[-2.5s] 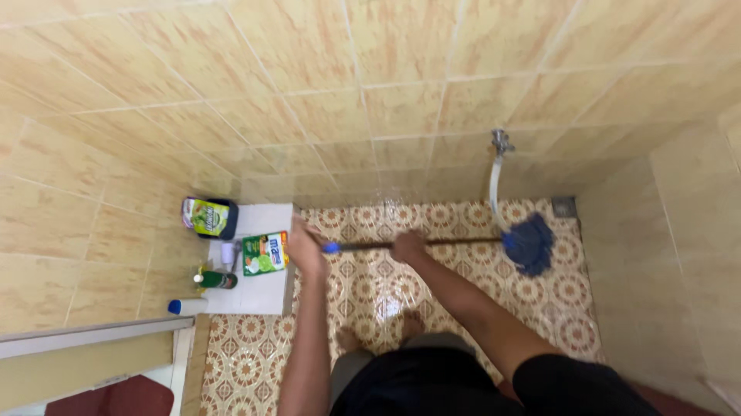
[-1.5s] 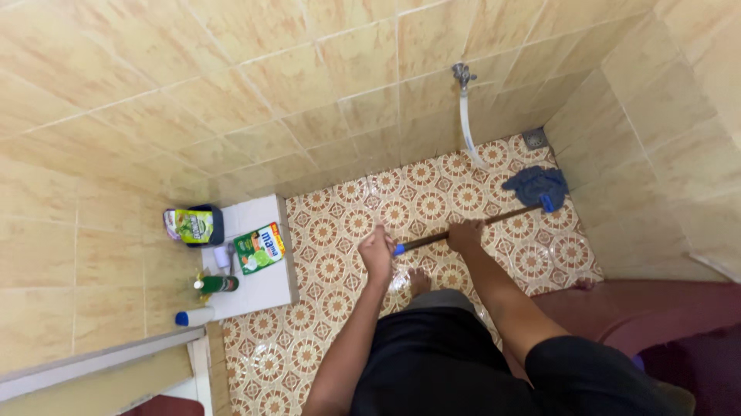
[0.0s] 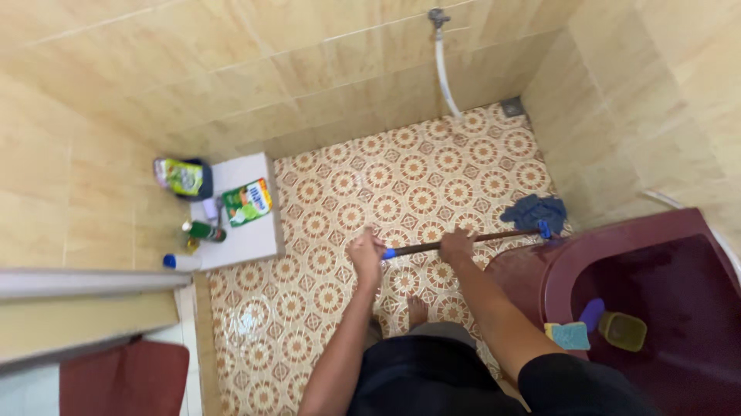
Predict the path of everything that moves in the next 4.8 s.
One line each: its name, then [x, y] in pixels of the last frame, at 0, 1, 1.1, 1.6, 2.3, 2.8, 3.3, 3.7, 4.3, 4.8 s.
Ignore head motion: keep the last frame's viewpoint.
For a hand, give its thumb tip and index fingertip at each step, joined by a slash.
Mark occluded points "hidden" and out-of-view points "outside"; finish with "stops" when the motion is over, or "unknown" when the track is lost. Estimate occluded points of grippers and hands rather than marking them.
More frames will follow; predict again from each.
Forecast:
blue mop with brown handle: [480, 238] [411, 208] [429, 205] [446, 205] [318, 173] [398, 137] [479, 115] [426, 140] [304, 227] [383, 226]
left hand: [369, 229]/[379, 243] [289, 215]/[302, 228] [317, 209]/[330, 223] [343, 214]/[355, 224] [179, 188]/[208, 202] [296, 136]/[307, 144] [404, 125]/[408, 139] [330, 144]/[343, 154] [164, 288]/[199, 290] [279, 261]/[294, 270]
right hand: [442, 248]/[448, 237] [379, 222]/[386, 219] [395, 219]/[402, 218] [411, 223]/[422, 203] [303, 194]/[306, 185] [377, 157]/[380, 155] [444, 142]/[451, 130] [395, 162]/[405, 147] [293, 246]/[291, 243] [363, 241]/[369, 237]

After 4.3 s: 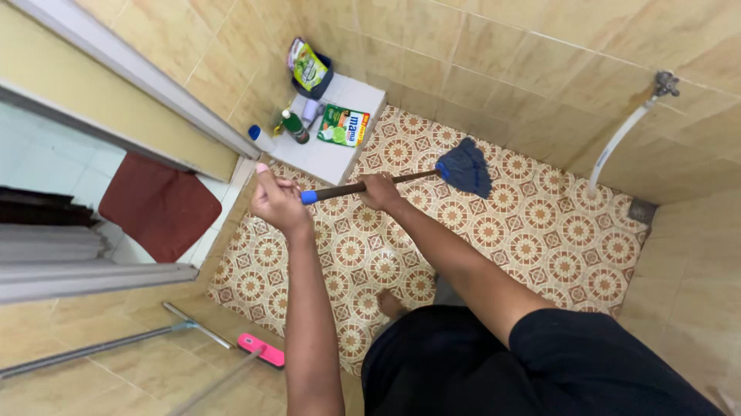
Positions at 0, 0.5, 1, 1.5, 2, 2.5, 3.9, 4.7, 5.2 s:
blue mop with brown handle: [391, 180] [459, 220] [413, 246] [300, 275] [374, 229] [336, 267] [326, 243] [299, 298] [394, 256]
left hand: [257, 166]/[284, 186] [355, 199]/[364, 215] [277, 261]/[289, 267] [137, 361]/[165, 360] [269, 289]/[287, 293] [215, 338]/[237, 340] [274, 304]/[292, 313] [154, 341]/[170, 348] [293, 247]/[304, 259]
right hand: [359, 191]/[359, 188] [423, 223]/[429, 221] [379, 260]/[382, 252] [285, 292]/[288, 279] [359, 249]/[362, 244] [322, 282]/[323, 277] [328, 261]/[330, 251] [286, 303]/[291, 299] [369, 257]/[373, 254]

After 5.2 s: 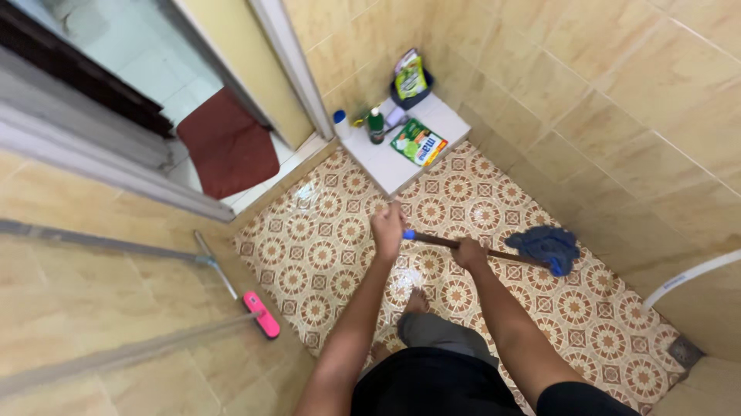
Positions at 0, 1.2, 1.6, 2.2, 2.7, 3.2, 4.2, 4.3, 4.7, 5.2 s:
blue mop with brown handle: [486, 252] [552, 199] [590, 221] [520, 138] [564, 225] [567, 221] [622, 289] [632, 304] [613, 290] [549, 217]
left hand: [396, 203]/[403, 219] [519, 88]/[518, 110] [557, 140]/[551, 160] outside/[492, 13] [532, 137]/[526, 153] [527, 111]/[525, 130] [590, 194]/[589, 205] [598, 215]/[593, 229] [571, 188]/[567, 207] [484, 120]/[484, 138]
right hand: [449, 246]/[452, 246] [512, 183]/[516, 186] [544, 210]/[550, 212] [479, 125]/[486, 144] [524, 216]/[525, 219] [517, 204]/[531, 212] [576, 269]/[578, 271] [583, 283]/[586, 285] [563, 272]/[569, 271] [498, 205]/[506, 206]

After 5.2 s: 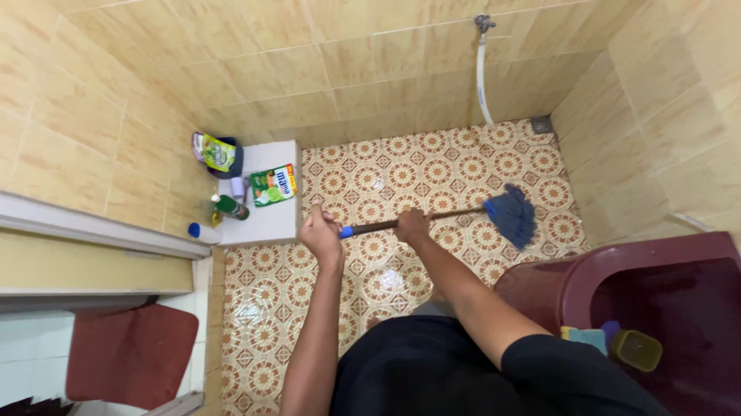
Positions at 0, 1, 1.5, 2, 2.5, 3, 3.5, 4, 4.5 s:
blue mop with brown handle: [431, 217] [498, 161] [500, 159] [414, 144] [491, 127] [524, 140] [433, 228] [349, 303] [400, 255]
left hand: [318, 204]/[329, 218] [414, 145]/[422, 158] [401, 145]/[410, 152] [303, 130]/[321, 146] [404, 107]/[415, 122] [456, 149]/[467, 163] [333, 267]/[351, 274] [239, 403]/[263, 404] [313, 314]/[327, 321]
right hand: [396, 227]/[403, 221] [463, 178]/[465, 174] [456, 177]/[461, 182] [381, 171]/[385, 168] [452, 149]/[454, 150] [490, 170]/[493, 160] [408, 251]/[407, 241] [341, 319]/[340, 311] [386, 276]/[387, 272]

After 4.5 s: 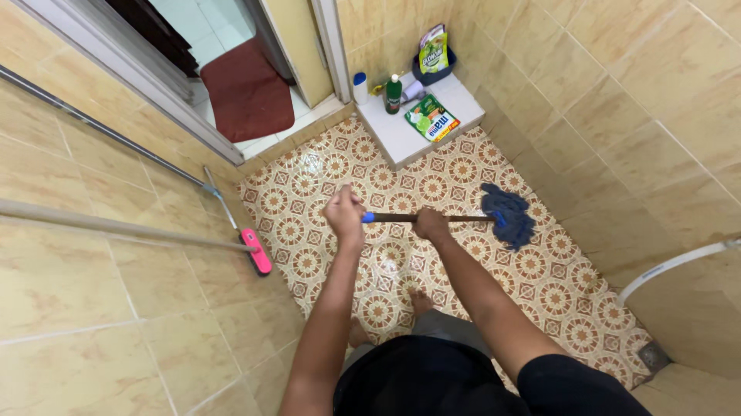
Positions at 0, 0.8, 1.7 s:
blue mop with brown handle: [446, 218] [390, 226] [393, 190]
left hand: [350, 187]/[356, 201] [255, 238]/[272, 249] [301, 206]/[315, 214]
right hand: [413, 225]/[415, 224] [364, 241]/[370, 229] [379, 207]/[383, 208]

